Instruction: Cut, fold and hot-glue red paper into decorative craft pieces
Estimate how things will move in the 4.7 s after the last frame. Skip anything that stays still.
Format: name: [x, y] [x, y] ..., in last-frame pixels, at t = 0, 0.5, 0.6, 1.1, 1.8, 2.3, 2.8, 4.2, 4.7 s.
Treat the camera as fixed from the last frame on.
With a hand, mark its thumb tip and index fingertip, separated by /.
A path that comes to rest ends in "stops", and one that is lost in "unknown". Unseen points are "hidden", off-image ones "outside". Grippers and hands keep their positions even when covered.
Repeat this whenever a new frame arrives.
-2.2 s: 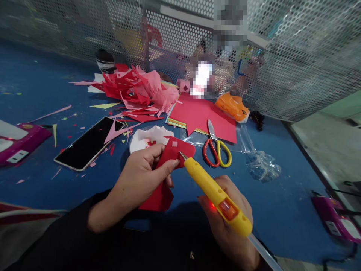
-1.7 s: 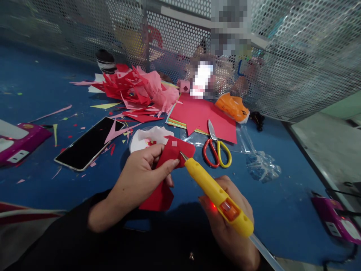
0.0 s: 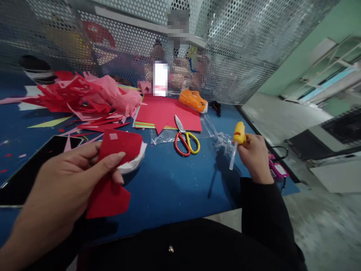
red paper cutout: [113, 173] [78, 163] [78, 166] [71, 167] [70, 167] [73, 168] [75, 168] [79, 168] [81, 169]
yellow hot glue gun: [240, 135] [228, 137] [227, 137] [229, 141] stops
small pink paper square: hidden hidden hidden hidden hidden hidden hidden [121, 144] [128, 142]
left hand: [128, 155]/[120, 160] [97, 143]/[92, 142] [94, 144]/[93, 141] [84, 145]/[88, 144] [76, 148]/[80, 138] [78, 149]/[84, 138] [80, 150]/[82, 139] [87, 149]/[88, 139] [87, 148]/[91, 139]
right hand: [236, 142]/[238, 136] [226, 142]/[228, 142] [227, 143]/[229, 142] [195, 140]/[194, 132] [127, 155]/[130, 159] [126, 152]/[129, 159] [126, 151]/[127, 155] [116, 144]/[125, 149] [130, 140]/[131, 146]

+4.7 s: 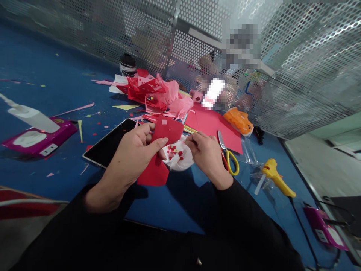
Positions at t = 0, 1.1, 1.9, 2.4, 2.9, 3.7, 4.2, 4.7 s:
red paper cutout: [160, 152] [191, 168] [220, 178] [219, 179] [219, 178] [221, 179] [218, 185] [216, 187]
small pink paper square: [185, 141] [220, 164] [239, 172] [230, 175] [231, 175] [236, 171] [233, 172] [228, 172]
left hand: [172, 138]/[170, 130] [204, 163]/[203, 158] [233, 178]/[225, 178] [230, 178]/[226, 180] [231, 177]/[226, 180] [232, 176]/[221, 179] [234, 172]/[225, 174] [234, 176]/[229, 180]
right hand: [188, 140]/[186, 144] [220, 162]/[219, 169] [243, 170]/[240, 174] [237, 173]/[233, 173] [236, 173]/[234, 174] [239, 169]/[238, 173] [237, 170]/[237, 175] [231, 170]/[233, 175]

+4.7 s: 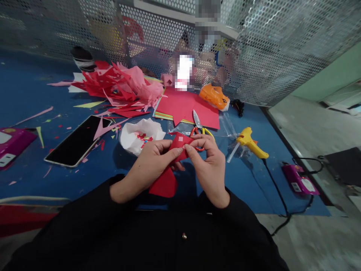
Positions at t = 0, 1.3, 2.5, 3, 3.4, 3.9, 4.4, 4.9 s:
red paper cutout: [172, 164] [171, 168] [171, 168] [170, 169] [169, 170] [171, 164] [173, 163] [177, 159]
small pink paper square: [184, 148] [187, 151] [183, 152] [184, 151] [185, 150] [186, 149] [190, 148] [194, 147]
left hand: [187, 149]/[186, 155] [191, 151]/[187, 151] [188, 146]/[184, 154] [188, 149]/[183, 155] [188, 148]/[181, 156] [160, 124]/[159, 132] [171, 130]/[170, 131] [172, 129]/[169, 147]
right hand: [187, 145]/[189, 150] [190, 151]/[193, 144] [190, 152]/[192, 144] [189, 152]/[190, 145] [189, 153]/[190, 146] [194, 149]/[197, 142] [198, 147]/[201, 141] [203, 147]/[206, 140]

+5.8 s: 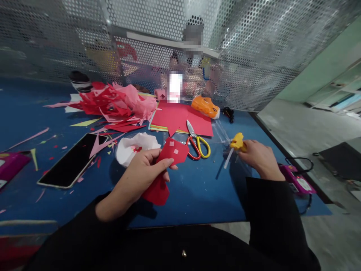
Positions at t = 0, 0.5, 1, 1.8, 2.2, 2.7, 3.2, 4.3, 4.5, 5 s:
red paper cutout: [165, 170] [161, 166] [160, 162] stops
yellow hot glue gun: [239, 144] [247, 144] [209, 177] [205, 176] [205, 176] [204, 175] [203, 174] [202, 171] [202, 170] [200, 169]
small pink paper square: [176, 151] [172, 148] [168, 146] stops
left hand: [177, 158]/[175, 165] [174, 155]/[172, 159] [170, 153]/[169, 159] stops
right hand: [239, 149]/[241, 150] [234, 151]/[231, 143] [198, 180]/[199, 176] [197, 180]/[199, 179] [198, 180]/[200, 179] [198, 179]/[200, 179] stops

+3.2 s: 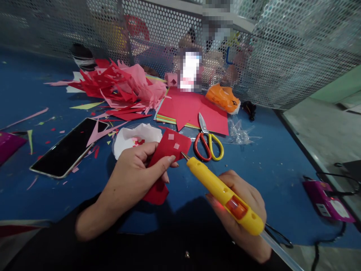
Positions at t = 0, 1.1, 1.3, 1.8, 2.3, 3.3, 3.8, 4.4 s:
yellow hot glue gun: [223, 195] [224, 195] [225, 194] [224, 195] [269, 168] [220, 149] [222, 151] [222, 151]
crumpled clear plastic: [240, 132] [240, 132] [240, 132] [240, 132] [240, 132] [240, 132] [238, 129] [263, 152]
right hand: [209, 189]/[213, 192] [209, 189]/[214, 194] [209, 189]/[214, 193] [208, 189]/[215, 192] [232, 171]/[226, 164] [227, 148]/[227, 146] [245, 132]/[241, 134] [278, 142]/[277, 140]

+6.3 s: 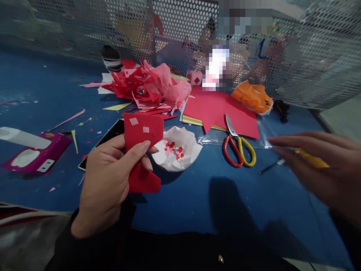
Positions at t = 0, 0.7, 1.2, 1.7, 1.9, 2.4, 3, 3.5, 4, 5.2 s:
red paper cutout: [142, 152] [137, 151] [139, 152] [149, 157] [168, 162] [216, 173] [220, 178] [220, 177] [221, 179] [221, 180]
small pink paper square: [146, 129] [138, 129] [140, 129] [154, 133] [178, 138] [232, 156] [234, 158] [233, 156] [234, 158] [236, 162]
small pink paper square: hidden hidden hidden [186, 140] [213, 150] [252, 163] [247, 162] [233, 172] [236, 170] [250, 166]
left hand: [152, 143]/[150, 146] [143, 141]/[145, 141] [146, 141]/[147, 144] [158, 144]/[158, 148] [182, 149]/[179, 154] [235, 167]/[227, 157] [233, 177]/[228, 177] [235, 175]/[231, 173] [235, 175]/[231, 176] [233, 178]/[230, 181]
right hand: [278, 149]/[268, 143] [172, 138]/[175, 145] [173, 139]/[174, 144] [188, 138]/[185, 140] [214, 149]/[213, 151] [254, 164]/[252, 162] [250, 161]/[246, 161] [242, 172]/[238, 174] [247, 172]/[242, 170] [252, 165]/[253, 170]

